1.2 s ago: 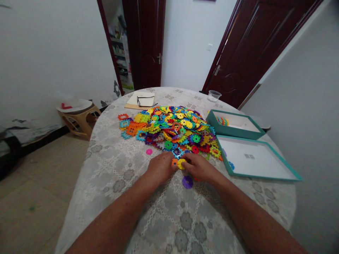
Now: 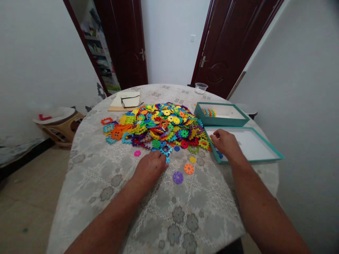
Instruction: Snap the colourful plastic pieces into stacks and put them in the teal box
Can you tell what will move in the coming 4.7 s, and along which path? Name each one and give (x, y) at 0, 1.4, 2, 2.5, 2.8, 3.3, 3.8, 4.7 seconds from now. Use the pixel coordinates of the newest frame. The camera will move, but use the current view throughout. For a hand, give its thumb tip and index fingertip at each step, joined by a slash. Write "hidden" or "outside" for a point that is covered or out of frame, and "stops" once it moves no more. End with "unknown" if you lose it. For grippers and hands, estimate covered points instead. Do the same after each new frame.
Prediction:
purple, blue and orange plastic discs: (178, 178) (179, 175) (182, 176) (178, 165) (204, 138) (220, 139) stops
left hand: (165, 165)/(164, 163) (172, 177)/(176, 166) (174, 180)/(176, 174) (178, 169)/(178, 167) (168, 159)/(169, 155) (154, 153)/(154, 141) (158, 155)/(157, 146) (165, 166)/(166, 157)
right hand: (213, 136)/(214, 136) (194, 171)/(190, 167) (189, 181)/(185, 173) (179, 167)/(183, 168) (200, 140)/(203, 143) (200, 137)/(197, 135) (174, 157)/(171, 154) (182, 157)/(184, 162)

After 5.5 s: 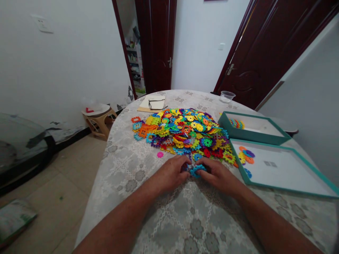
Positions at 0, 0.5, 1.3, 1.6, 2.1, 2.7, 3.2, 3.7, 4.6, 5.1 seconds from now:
left hand: (187, 174)/(191, 168) (187, 174)/(190, 173) (178, 173)/(184, 171) (184, 173)/(185, 172) (185, 180)/(189, 174) (181, 174)/(186, 165) (190, 174)/(192, 168) (190, 176)/(192, 173) stops
right hand: (198, 171)/(196, 169) (198, 174)/(193, 169) (198, 177)/(189, 165) (198, 175)/(191, 165) (195, 178)/(191, 167) (196, 180)/(191, 175) (195, 176)/(192, 169) (218, 158)/(219, 155) (216, 162)/(217, 158) (215, 162)/(214, 157)

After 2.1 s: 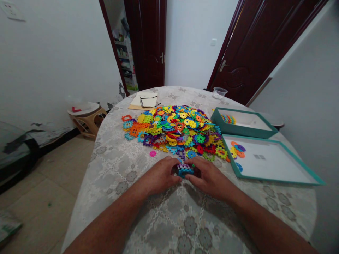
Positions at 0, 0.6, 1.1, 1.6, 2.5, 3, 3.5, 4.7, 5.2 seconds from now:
left hand: (178, 179)/(182, 172) (174, 173)/(179, 163) (183, 172)/(185, 166) (183, 174)/(185, 171) (183, 174)/(185, 172) (182, 175)/(185, 171) (183, 176)/(185, 172) (182, 176)/(188, 171) (184, 176)/(188, 172)
right hand: (188, 176)/(184, 165) (189, 178)/(184, 173) (188, 174)/(185, 167) (211, 154)/(212, 151) (209, 158)/(210, 154) (208, 158)/(207, 153) (207, 164)/(206, 157) (199, 173)/(190, 172) (213, 165)/(211, 165)

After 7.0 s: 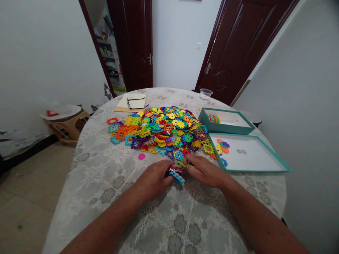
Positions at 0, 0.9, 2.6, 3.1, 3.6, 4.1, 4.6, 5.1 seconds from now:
blue, purple, red and green gear stack: (177, 172) (175, 170) (224, 119) stops
purple and yellow gear stack: hidden hidden hidden hidden hidden (185, 142) (176, 159) (179, 162)
left hand: (172, 178)/(178, 169) (169, 177)/(175, 159) unknown
right hand: (187, 167)/(187, 170) (176, 180)/(172, 168) (219, 116)/(220, 119) (221, 114)/(220, 117) unknown

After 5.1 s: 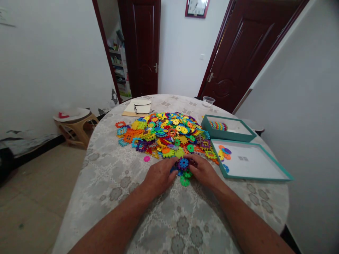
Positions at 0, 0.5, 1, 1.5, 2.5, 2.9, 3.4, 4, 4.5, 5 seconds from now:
purple and yellow gear stack: (183, 165) (182, 162) (182, 161) (172, 165) (178, 168) (179, 167) (180, 169) (178, 166) (178, 169) (177, 171)
left hand: (175, 172)/(178, 160) (178, 165)/(177, 165) (177, 163)/(180, 162) (170, 167)/(173, 157) (174, 175)/(178, 169) (174, 172)/(177, 166) (173, 172)/(174, 173) (173, 173)/(173, 173) (174, 175)/(178, 161) (174, 175)/(177, 172)
right hand: (190, 167)/(182, 159) (186, 162)/(182, 159) (186, 164)/(184, 162) (191, 161)/(187, 153) (192, 159)/(191, 159) (187, 165)/(185, 163) (189, 167)/(183, 165) (187, 164)/(185, 165) (184, 167)/(180, 167) (195, 186)/(190, 174)

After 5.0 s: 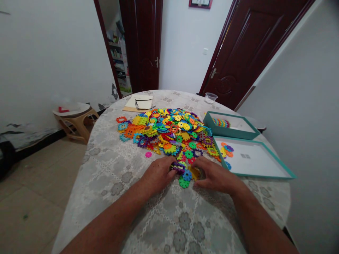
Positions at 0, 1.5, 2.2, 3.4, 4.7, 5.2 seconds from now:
purple and yellow gear stack: (179, 167) (181, 167) (199, 155) (232, 125) stops
green plastic discs: (184, 182) (184, 182) (184, 182) (184, 182) (187, 162) (190, 166)
left hand: (176, 171)/(179, 168) (176, 171)/(183, 157) (177, 165)/(179, 152) (170, 162)/(173, 158) (175, 171)/(174, 165) (174, 171)/(172, 165)
right hand: (197, 183)/(192, 171) (188, 166)/(179, 163) (204, 160)/(202, 159) (234, 116)/(234, 117) (186, 168)/(186, 161) (188, 171)/(188, 166)

